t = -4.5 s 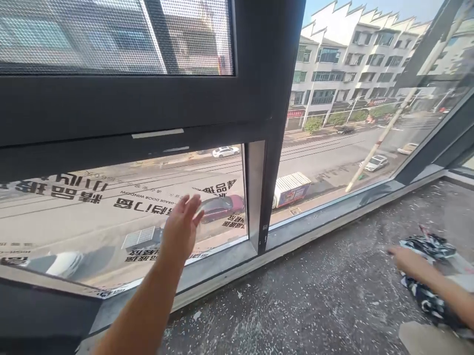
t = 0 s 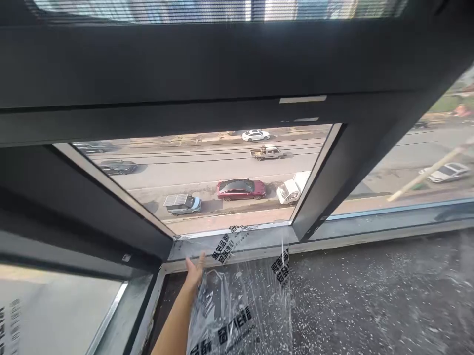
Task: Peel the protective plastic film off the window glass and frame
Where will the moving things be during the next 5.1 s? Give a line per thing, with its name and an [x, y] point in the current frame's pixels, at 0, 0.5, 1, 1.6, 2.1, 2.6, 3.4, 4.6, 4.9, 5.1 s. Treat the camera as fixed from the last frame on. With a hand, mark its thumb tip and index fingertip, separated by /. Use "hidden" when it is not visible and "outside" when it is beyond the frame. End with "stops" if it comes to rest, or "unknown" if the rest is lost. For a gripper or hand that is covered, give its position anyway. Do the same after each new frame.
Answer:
clear protective film with black lettering: hidden hidden [264, 295] [327, 319] [372, 291] outside stops

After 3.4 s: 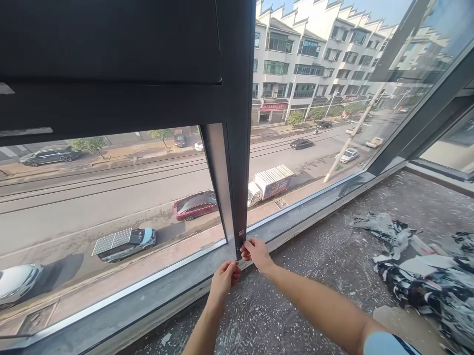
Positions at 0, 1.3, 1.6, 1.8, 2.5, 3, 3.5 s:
left hand: [238, 260]/[239, 265] [242, 246]/[244, 252] [245, 246]/[244, 252] [245, 248]/[244, 253] [242, 250]/[243, 255] [243, 249]/[242, 253] [246, 258]/[244, 263]

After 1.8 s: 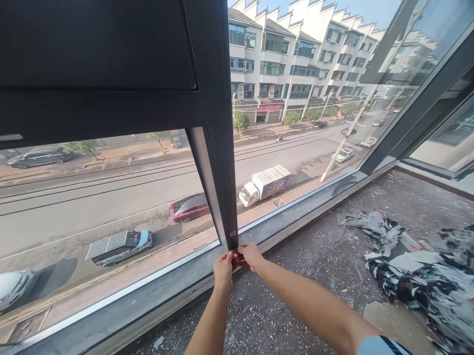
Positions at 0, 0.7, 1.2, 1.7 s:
left hand: [236, 249]/[235, 255] [233, 252]/[235, 256] [235, 251]/[234, 255] [238, 259]/[236, 265]

